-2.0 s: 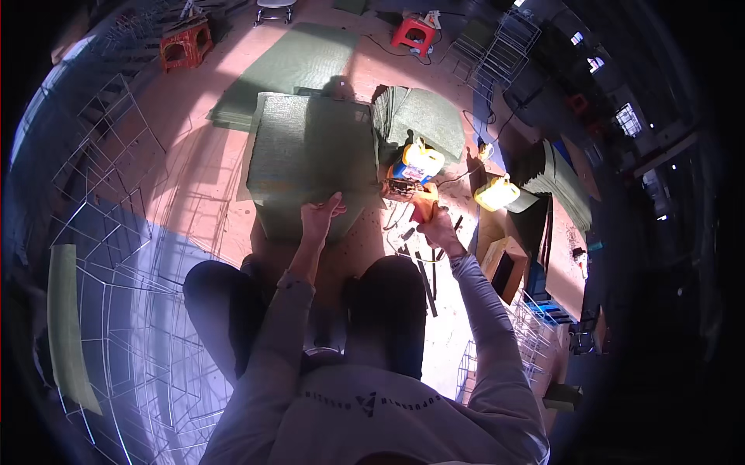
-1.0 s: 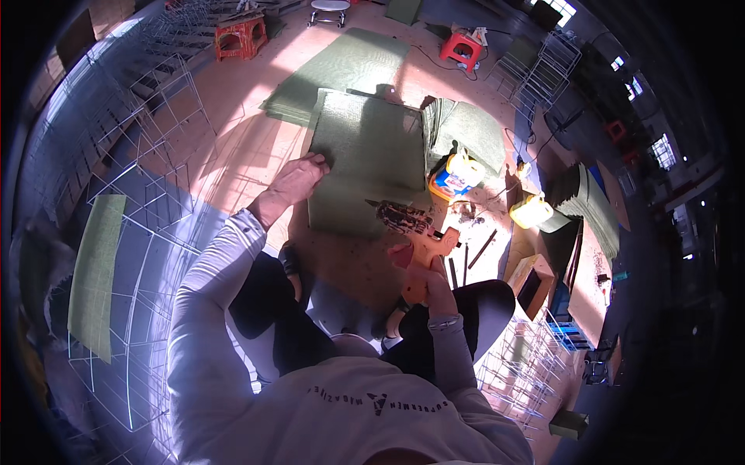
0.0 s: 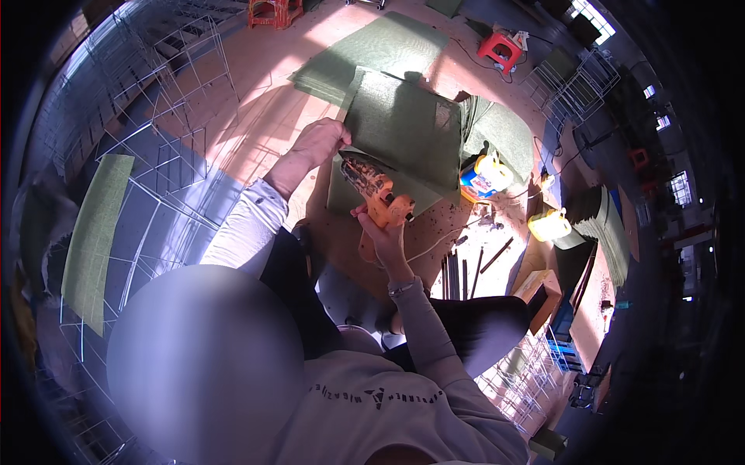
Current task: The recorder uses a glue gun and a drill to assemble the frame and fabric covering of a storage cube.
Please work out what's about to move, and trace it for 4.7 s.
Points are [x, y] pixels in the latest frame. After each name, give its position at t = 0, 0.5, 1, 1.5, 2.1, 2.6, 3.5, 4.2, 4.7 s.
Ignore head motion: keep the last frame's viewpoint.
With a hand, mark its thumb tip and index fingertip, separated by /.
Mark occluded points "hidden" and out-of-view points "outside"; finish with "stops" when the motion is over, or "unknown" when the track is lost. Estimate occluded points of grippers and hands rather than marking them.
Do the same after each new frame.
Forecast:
orange hot glue gun: [380, 198] [379, 195] [388, 201] [394, 204] [388, 201] [390, 200] [403, 209] [410, 213] [399, 208]
right hand: [362, 214]/[364, 207] [362, 211]/[364, 205] [370, 213]/[373, 205] [377, 217]/[381, 208] [370, 215]/[374, 205] [372, 213]/[376, 204] [384, 222]/[390, 211] [392, 225]/[397, 215] [380, 222]/[385, 211]

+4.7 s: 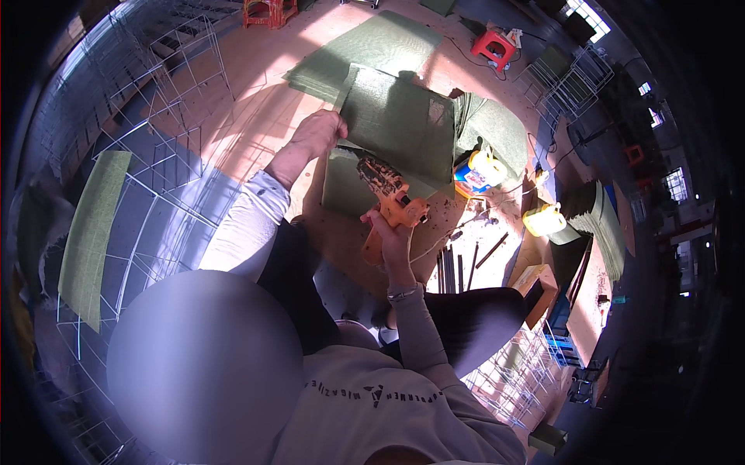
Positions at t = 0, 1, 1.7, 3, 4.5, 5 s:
orange hot glue gun: [392, 200] [409, 209] [418, 211] [427, 219] [434, 222] [439, 224]
left hand: [332, 139]/[341, 134] [331, 139]/[340, 132] [333, 137]/[340, 132] [350, 139]/[356, 134] stops
right hand: [374, 214]/[378, 203] [390, 221]/[395, 214] [397, 224]/[402, 216] [408, 228]/[413, 221] [414, 228]/[417, 223] [421, 231]/[425, 225]

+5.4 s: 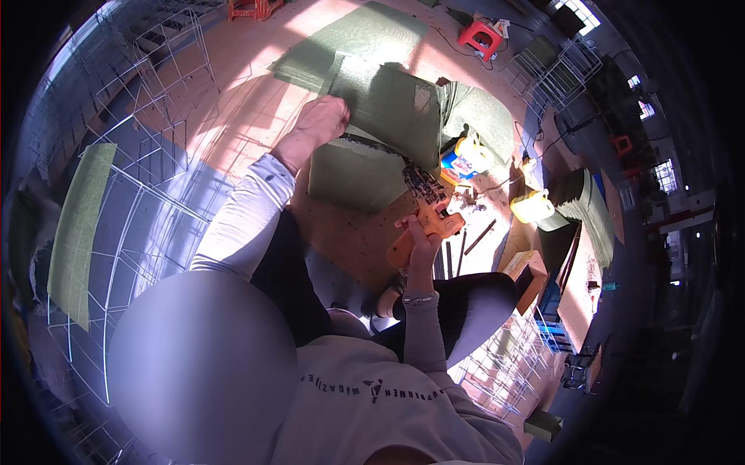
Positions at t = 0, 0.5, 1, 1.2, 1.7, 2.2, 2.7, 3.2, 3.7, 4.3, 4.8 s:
orange hot glue gun: [431, 210] [435, 213] [440, 215] [443, 218] [440, 215] [450, 219] [454, 220] [460, 220] [455, 219] [449, 220] [447, 220]
right hand: [412, 219]/[415, 212] [419, 218]/[419, 212] [421, 219]/[424, 214] [425, 220]/[425, 216] [422, 218]/[425, 213] [433, 221]/[433, 216] [439, 222]/[440, 217] [441, 221]/[444, 217] [439, 221]/[441, 215] [433, 220]/[434, 216] [428, 221]/[432, 214]

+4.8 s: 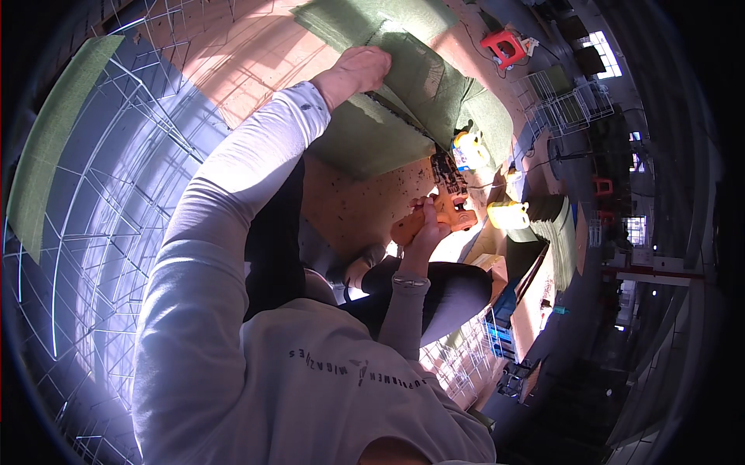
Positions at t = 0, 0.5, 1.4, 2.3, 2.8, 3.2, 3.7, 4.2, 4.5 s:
orange hot glue gun: [446, 203] [446, 203] [452, 204] [453, 204] [439, 194] [437, 193] [426, 181] stops
right hand: [428, 200]/[432, 194] [428, 199]/[432, 193] [434, 201]/[435, 197] [434, 200]/[436, 196] [420, 191]/[425, 186] [418, 190]/[421, 186] [406, 180]/[407, 177] stops

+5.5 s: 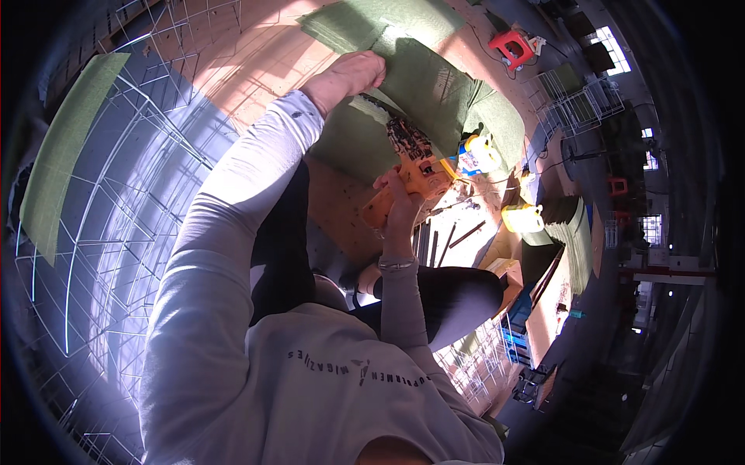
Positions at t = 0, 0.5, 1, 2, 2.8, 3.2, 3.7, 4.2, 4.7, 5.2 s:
orange hot glue gun: [414, 169] [390, 152] [386, 146] [411, 177] [498, 204] [417, 250] hidden hidden hidden hidden
left hand: [368, 84]/[375, 81] [355, 81]/[360, 78] [352, 79]/[357, 78] [355, 83]/[359, 81] [335, 91]/[340, 89] [331, 93]/[339, 91] [349, 105]/[346, 103] [424, 153]/[420, 163] [428, 158]/[426, 163] [432, 157]/[431, 160]
right hand: [390, 173]/[398, 167] [367, 159]/[375, 153] [363, 154]/[371, 147] [394, 187]/[395, 178] [498, 202]/[494, 197] [411, 257]/[408, 255] [453, 209]/[445, 217] [452, 160]/[435, 164] [435, 164]/[432, 167] [431, 163]/[429, 162]

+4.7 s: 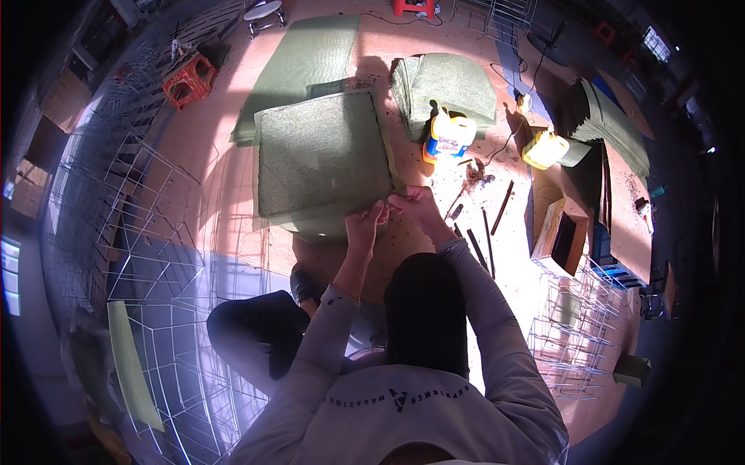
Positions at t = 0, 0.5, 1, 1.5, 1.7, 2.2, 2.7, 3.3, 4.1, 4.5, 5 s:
left hand: [380, 201]/[384, 204] [381, 198]/[385, 199] [364, 208]/[369, 210] [362, 201]/[367, 205] [361, 201]/[367, 206] [359, 198]/[365, 203] [341, 203]/[350, 210] [345, 200]/[353, 210] [334, 202]/[342, 211] [328, 201]/[335, 207] [316, 204]/[322, 212]
right hand: [392, 198]/[392, 202] [391, 198]/[388, 199] [405, 224]/[404, 223] [375, 200]/[373, 203] [372, 198]/[370, 205] [372, 193]/[371, 199] [355, 200]/[355, 199] [357, 198]/[358, 198] [353, 195]/[352, 198] [337, 200]/[335, 205] [334, 200]/[333, 204]

